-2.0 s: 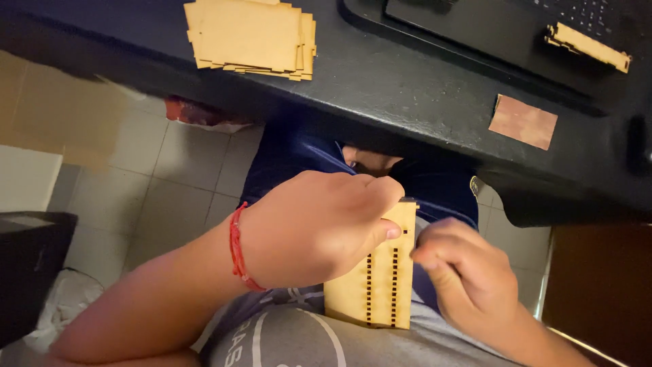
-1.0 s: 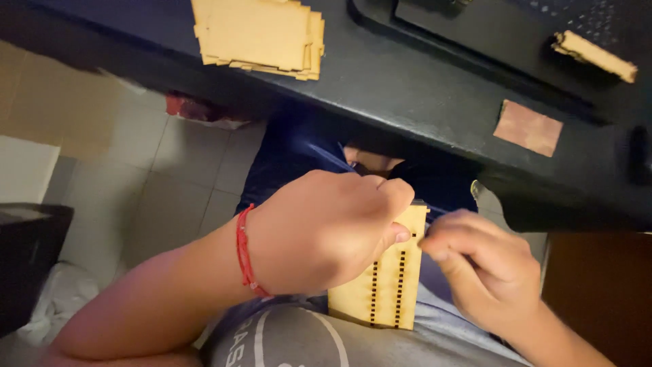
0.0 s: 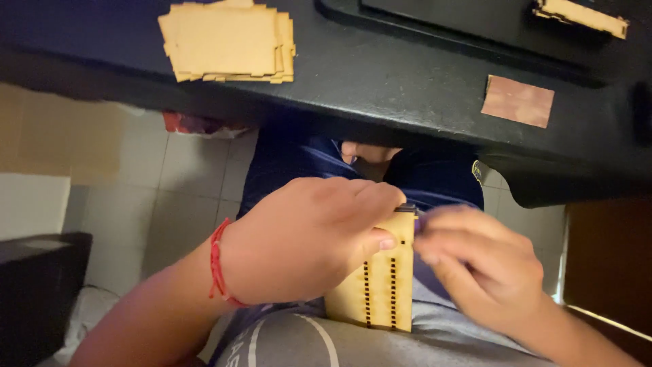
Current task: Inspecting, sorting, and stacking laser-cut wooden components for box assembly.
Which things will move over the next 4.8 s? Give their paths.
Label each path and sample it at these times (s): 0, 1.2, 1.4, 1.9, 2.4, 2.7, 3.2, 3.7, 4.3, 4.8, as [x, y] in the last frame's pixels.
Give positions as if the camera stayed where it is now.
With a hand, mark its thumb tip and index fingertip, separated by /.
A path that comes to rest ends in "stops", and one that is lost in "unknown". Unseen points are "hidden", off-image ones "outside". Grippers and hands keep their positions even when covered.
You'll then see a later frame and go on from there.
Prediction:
stack of engraved perforated wooden panels: [373, 271] [377, 259] [392, 216] [371, 145] [418, 112] [442, 122] [464, 138] [430, 80] [381, 59] [378, 68]
stack of plain tabbed wooden panels: [227, 42] [227, 42] [227, 42] [227, 42] [227, 42] [227, 42] [227, 42] [227, 42] [239, 43] [250, 57]
left hand: [383, 236]/[376, 224] [371, 228]/[373, 201] [377, 208]/[389, 169] [358, 170]/[310, 56] [393, 186]/[378, 105] [415, 201]/[412, 148] [461, 257]/[468, 144] [366, 187]/[364, 132] [241, 103]/outside [252, 108]/[256, 13]
right hand: [432, 251]/[416, 247] [455, 316]/[405, 246] [405, 250]/[405, 194] [395, 169]/[400, 125] [446, 123]/[448, 83] [487, 113]/[454, 78] [489, 123]/[451, 84] [455, 104]/[463, 59] [344, 124]/[350, 68] [360, 113]/[348, 76]

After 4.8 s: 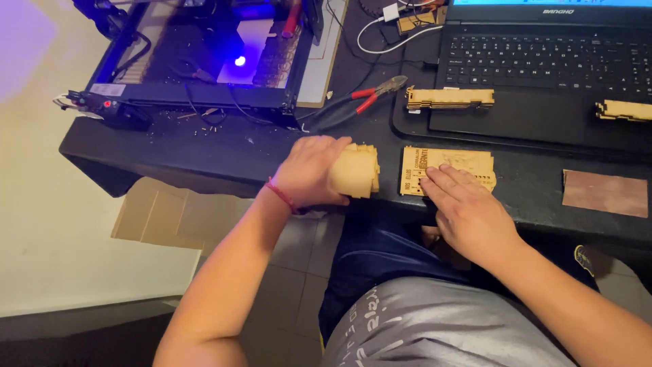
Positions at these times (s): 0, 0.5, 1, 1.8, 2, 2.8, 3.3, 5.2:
stack of plain tabbed wooden panels: [344, 170] [360, 158] [341, 163] [347, 166] [348, 165] [348, 168] [369, 177] [344, 174]
left hand: [345, 207]/[350, 142] [368, 196]/[335, 128] [297, 153]/[292, 128] [310, 155]/[313, 137] [309, 156]/[314, 137] [329, 156]/[322, 144] [358, 174]/[372, 157] [334, 191]/[374, 141]
right hand: [436, 208]/[422, 180] [368, 168]/[380, 139] [354, 174]/[369, 142] [364, 187]/[376, 137] [368, 183]/[364, 150] [373, 178]/[365, 161] [371, 194]/[371, 166] [528, 283]/[522, 267]

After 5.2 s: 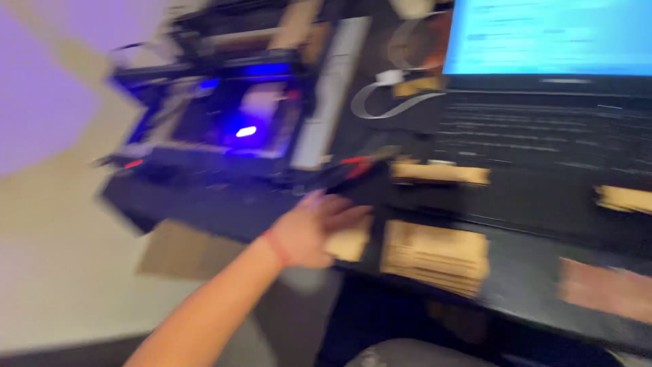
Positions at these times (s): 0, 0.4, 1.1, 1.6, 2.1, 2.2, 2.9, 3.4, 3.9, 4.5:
stack of plain tabbed wooden panels: [341, 238] [369, 233] [363, 224] stops
left hand: [328, 257]/[369, 211] [333, 254]/[374, 208] [367, 319]/[364, 300] [369, 313]/[374, 294] [364, 310]/[373, 294] [368, 312]/[374, 294] [360, 303]/[372, 294] [366, 306]/[373, 292] unknown
right hand: [570, 358]/[562, 339] outside unknown

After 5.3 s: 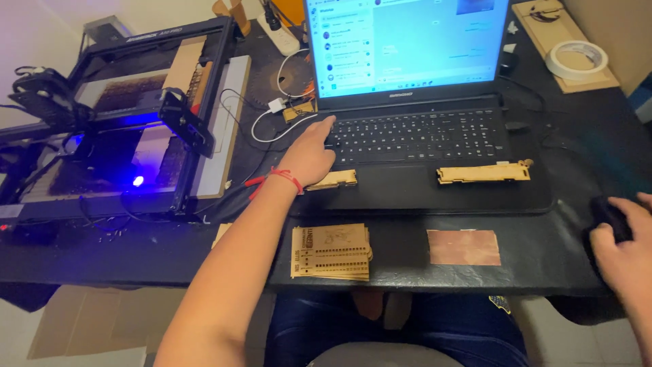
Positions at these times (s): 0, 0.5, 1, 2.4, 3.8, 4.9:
left hand: [325, 151]/[333, 117] [333, 149]/[349, 120] [347, 146]/[360, 129] [374, 153]/[384, 122] [358, 154]/[361, 142] [427, 150]/[437, 130]

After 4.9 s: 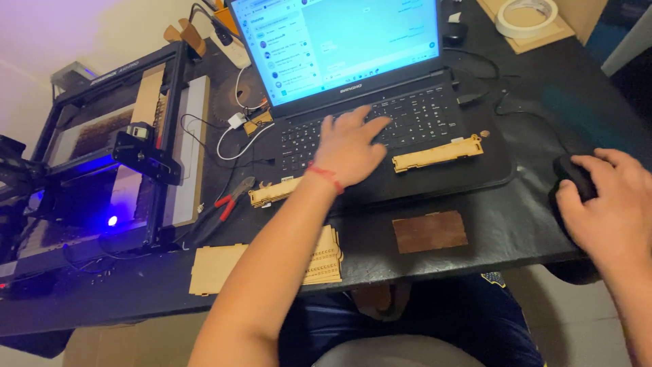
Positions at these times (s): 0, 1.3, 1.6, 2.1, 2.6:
reddish sandpaper piece: [430, 231] [430, 231] [457, 229] [472, 248] [596, 75]
black computer mouse: [576, 179] [581, 178] [590, 181] stops
left hand: [377, 144]/[387, 120] [449, 174]/[469, 138] [444, 246]/[450, 234] [446, 257]/[472, 233] [320, 276]/[320, 271]
right hand: [567, 183]/[575, 160] [572, 182]/[579, 159] [578, 184]/[590, 159] [473, 250]/[473, 230] [620, 90]/[634, 71]

